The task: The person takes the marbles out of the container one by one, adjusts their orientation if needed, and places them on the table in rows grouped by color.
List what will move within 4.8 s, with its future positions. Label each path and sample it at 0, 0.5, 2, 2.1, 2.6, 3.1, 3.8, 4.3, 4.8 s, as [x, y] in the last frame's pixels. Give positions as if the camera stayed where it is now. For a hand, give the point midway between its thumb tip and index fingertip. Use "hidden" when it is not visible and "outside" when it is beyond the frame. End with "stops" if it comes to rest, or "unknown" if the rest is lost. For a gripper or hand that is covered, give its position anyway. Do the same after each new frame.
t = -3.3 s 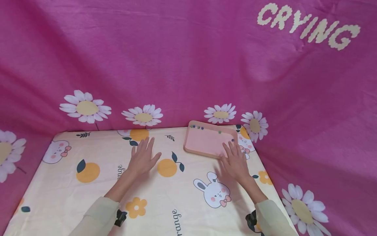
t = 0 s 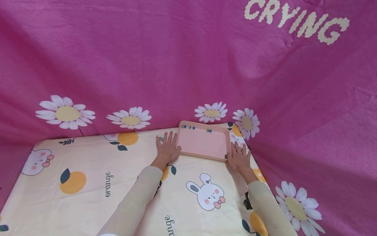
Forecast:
pink rectangular tray: [203, 140] [203, 140] [193, 140] [192, 140] [184, 142] [178, 144] [172, 146] [170, 148] [168, 151]
left hand: [181, 138] [181, 138] [171, 139] unknown

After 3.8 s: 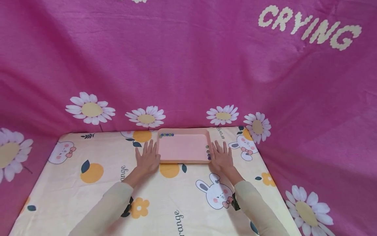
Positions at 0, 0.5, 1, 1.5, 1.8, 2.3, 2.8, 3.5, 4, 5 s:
pink rectangular tray: [184, 146] [182, 147] [180, 149] [177, 152] stops

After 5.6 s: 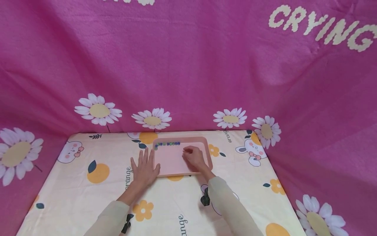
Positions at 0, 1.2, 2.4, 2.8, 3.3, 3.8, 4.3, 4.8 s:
dark blue glass marble: [179, 143] [179, 143] [180, 144] [180, 143] [179, 145] [176, 149] [170, 164] [165, 185]
right hand: [186, 150] [183, 144] [183, 144] [184, 143] [183, 145] [178, 149] [172, 164] [168, 184]

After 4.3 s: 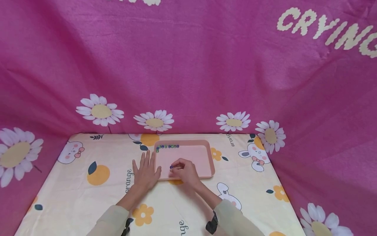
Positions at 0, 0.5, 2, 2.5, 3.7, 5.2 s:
dark blue glass marble: [171, 167] [166, 189] [165, 194] stops
right hand: [174, 168] [169, 188] [169, 188] [176, 165] [183, 147] [181, 147]

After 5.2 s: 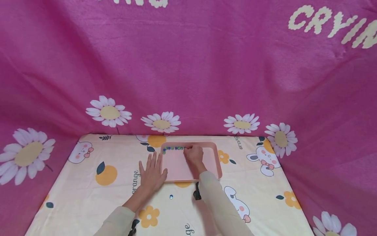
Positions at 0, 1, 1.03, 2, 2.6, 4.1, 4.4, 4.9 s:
blue glass marble: [185, 149] [190, 149] [190, 150] [189, 160] [185, 176] [180, 196] stops
right hand: [188, 148] [192, 150] [192, 150] [192, 159] [187, 175] [182, 194] stops

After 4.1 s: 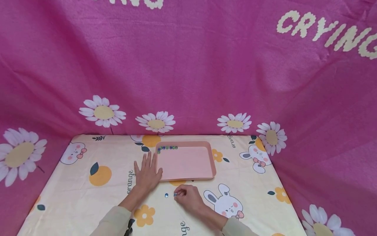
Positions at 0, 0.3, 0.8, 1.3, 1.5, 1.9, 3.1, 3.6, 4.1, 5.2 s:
right hand: [177, 192] [177, 192] [177, 193] [177, 192] [177, 193] [177, 193] [176, 184] [177, 160] [175, 155] [174, 148]

